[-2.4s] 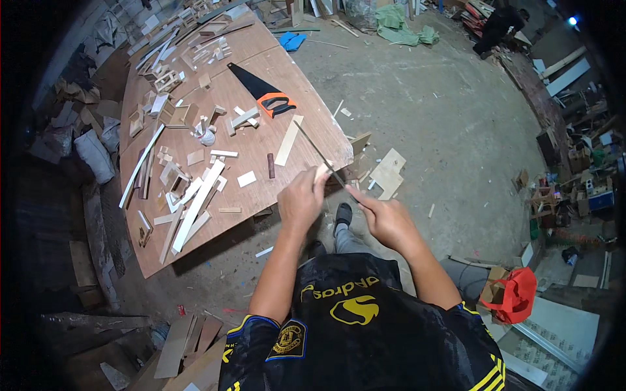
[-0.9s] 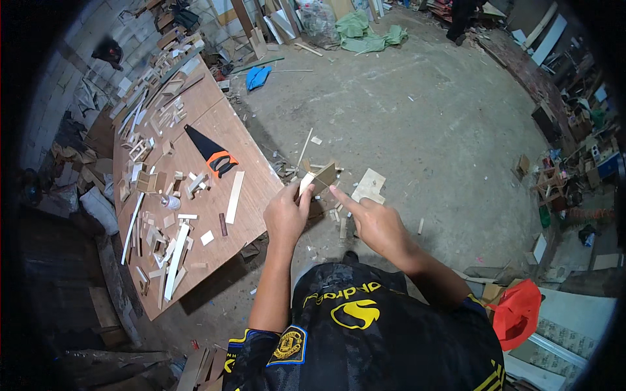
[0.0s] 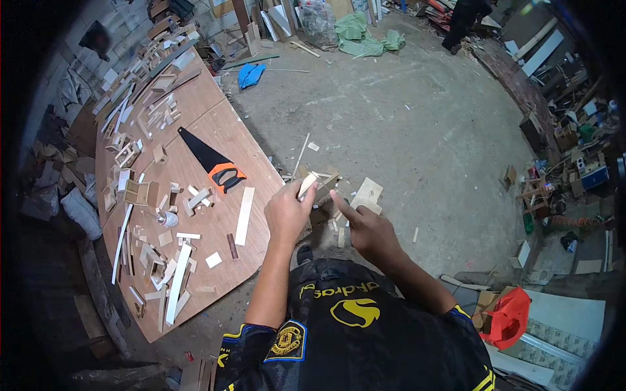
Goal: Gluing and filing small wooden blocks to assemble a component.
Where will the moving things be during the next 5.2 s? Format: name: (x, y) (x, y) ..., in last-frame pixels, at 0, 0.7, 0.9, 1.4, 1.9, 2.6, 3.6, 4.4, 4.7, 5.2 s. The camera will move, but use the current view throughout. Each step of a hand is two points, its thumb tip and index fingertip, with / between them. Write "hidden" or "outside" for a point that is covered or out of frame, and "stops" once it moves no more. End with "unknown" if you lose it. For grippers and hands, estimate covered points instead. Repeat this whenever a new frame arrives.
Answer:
metal file with black handle: (321, 186) (289, 175) (288, 169) (285, 168) (279, 172) (293, 170) (301, 182) (338, 214) (344, 224) (353, 227)
small pale wooden block: (307, 184) (271, 167) (278, 167) (266, 164) (263, 165) (282, 167) (284, 174) (312, 208) (320, 223) (329, 224)
left hand: (315, 186)/(302, 189) (272, 169)/(266, 173) (274, 169)/(268, 172) (268, 165)/(263, 168) (267, 166)/(261, 168) (280, 168)/(272, 169) (289, 178)/(282, 178) (317, 212)/(304, 212) (327, 227)/(313, 223) (335, 231)/(320, 226)
right hand: (352, 225)/(336, 192) (317, 203)/(298, 175) (315, 203)/(296, 175) (316, 207)/(298, 177) (314, 210)/(292, 178) (321, 205)/(302, 176) (336, 214)/(314, 187) (390, 245)/(365, 222) (400, 258)/(381, 240) (402, 259)/(389, 241)

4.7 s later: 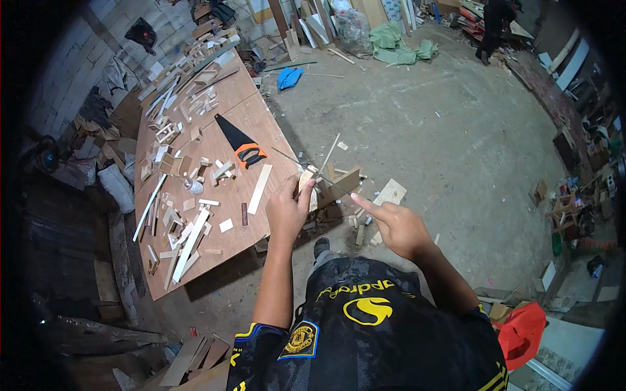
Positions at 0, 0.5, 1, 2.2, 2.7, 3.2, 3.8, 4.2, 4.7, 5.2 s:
metal file with black handle: (323, 177) (335, 180) (339, 184) (289, 160) (306, 171) (303, 168) (298, 157) (298, 162) (307, 174) (331, 187)
small pale wooden block: (306, 179) (313, 178) (314, 177) (292, 171) (316, 187) (315, 188) (316, 190) (318, 191) (313, 192) (302, 189)
left hand: (311, 182)/(301, 180) (316, 184)/(305, 180) (318, 183)/(307, 177) (292, 173)/(290, 169) (318, 192)/(314, 183) (317, 192)/(316, 186) (317, 193)/(316, 188) (317, 195)/(316, 191) (315, 195)/(311, 190) (307, 189)/(303, 188)
right hand: (381, 222)/(357, 195) (383, 223)/(366, 197) (379, 221)/(364, 196) (338, 205)/(332, 191) (339, 218)/(335, 199) (336, 207)/(330, 192) (321, 190)/(322, 186) (322, 196)/(321, 192) (323, 208)/(322, 191) (337, 215)/(340, 207)

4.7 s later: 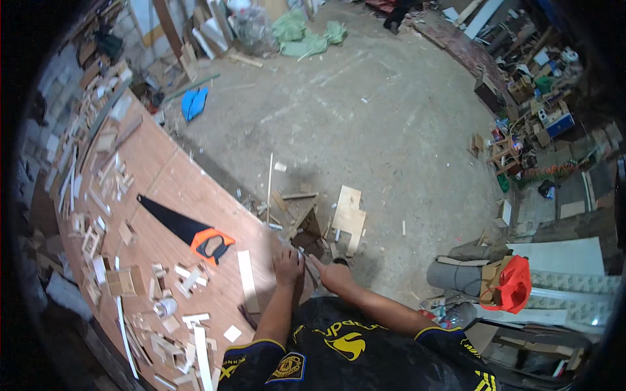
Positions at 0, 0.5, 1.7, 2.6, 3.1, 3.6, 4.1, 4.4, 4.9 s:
metal file with black handle: (307, 256) (335, 257) (336, 257) (294, 261) (255, 283) stops
small pale wooden block: (298, 253) (292, 261) (313, 327) (275, 355) (248, 380) (224, 381) stops
left hand: (303, 256)/(296, 252) (299, 260)/(290, 258) (312, 323)/(317, 324) (270, 349)/(278, 351) (233, 368)/(241, 370) (222, 382)/(219, 371) (213, 380)/(215, 372) (217, 382)/(220, 375) (224, 383)/(225, 381)
right hand: (325, 272)/(314, 254) (338, 270)/(336, 259) (355, 254)/(348, 250) (325, 258)/(315, 247) (285, 286)/(275, 271) (255, 309)/(249, 293) (258, 314)/(248, 302) (262, 309)/(254, 300) (261, 277)/(256, 273)

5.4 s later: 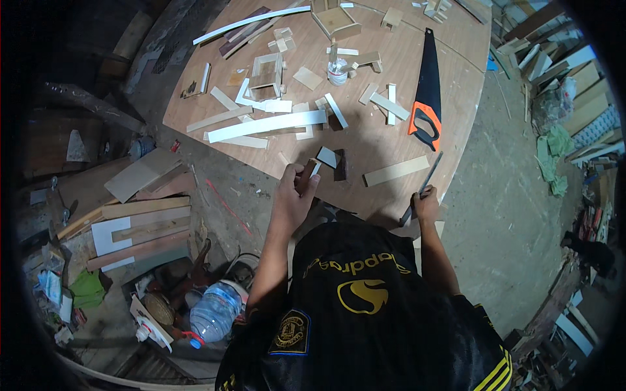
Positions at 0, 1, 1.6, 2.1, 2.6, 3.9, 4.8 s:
metal file with black handle: (424, 187) (460, 210) (460, 233) (456, 230) (463, 229) (459, 227) (469, 216)
small pale wooden block: (310, 172) (398, 188) (429, 206) stops
left hand: (316, 176)/(305, 175) (398, 194)/(394, 186) (428, 213)/(433, 206) (426, 213)/(432, 206) (425, 210)/(430, 204) stops
right hand: (416, 193)/(426, 189) (431, 220)/(440, 206) (427, 252)/(439, 241) (424, 257)/(435, 242) (430, 256)/(440, 242) (428, 256)/(436, 238) (446, 237)/(447, 226)

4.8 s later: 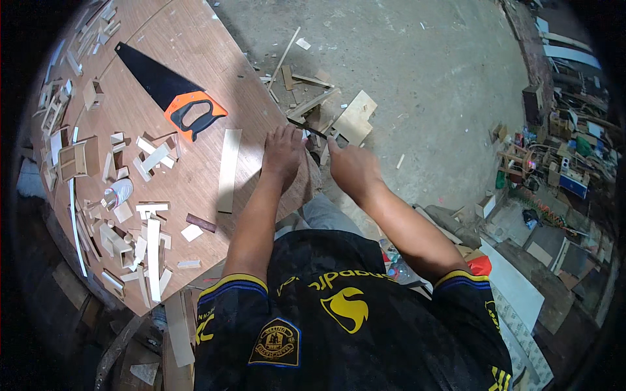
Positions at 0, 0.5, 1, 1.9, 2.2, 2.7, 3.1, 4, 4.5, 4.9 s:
metal file with black handle: (318, 134) (319, 143) (320, 143) (314, 138) (308, 138) (307, 134) (309, 137) (306, 145) stops
small pale wooden block: (301, 135) (305, 136) (302, 137) (302, 137) (301, 138) (299, 137) (299, 135) (294, 146) (298, 144) (300, 145)
left hand: (305, 142)/(297, 134) (304, 144)/(298, 135) (303, 143)/(298, 132) (302, 144)/(298, 137) (301, 145)/(297, 136) (300, 145)/(296, 135) (300, 142)/(294, 133) (298, 150)/(292, 142) stops
right hand: (340, 157)/(333, 141) (327, 162)/(330, 163) (334, 159)/(336, 160) (319, 151)/(319, 147) (314, 152)/(317, 153) (318, 150)/(313, 137) (324, 164)/(315, 139) (319, 165)/(311, 143) (313, 165)/(310, 147) (317, 167)/(314, 154)

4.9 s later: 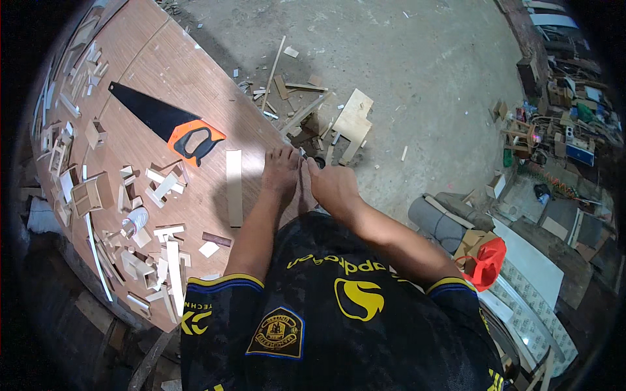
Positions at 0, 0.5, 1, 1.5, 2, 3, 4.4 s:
metal file with black handle: (305, 156) (302, 153) (304, 154) (302, 149) (303, 153) (302, 149) (421, 204)
small pale wooden block: (299, 153) (298, 152) (300, 153) (299, 152) (299, 152) (299, 149) (399, 198)
left hand: (300, 162)/(296, 153) (299, 160)/(296, 152) (301, 162)/(297, 153) (300, 161)/(296, 152) (299, 161)/(296, 151) (299, 159)/(297, 151) (393, 206)/(397, 196)
right hand: (316, 174)/(312, 161) (313, 167)/(311, 159) (315, 166)/(315, 167) (311, 160)/(311, 161) (315, 163)/(315, 166) (313, 159)/(313, 160) (429, 222)/(432, 208)

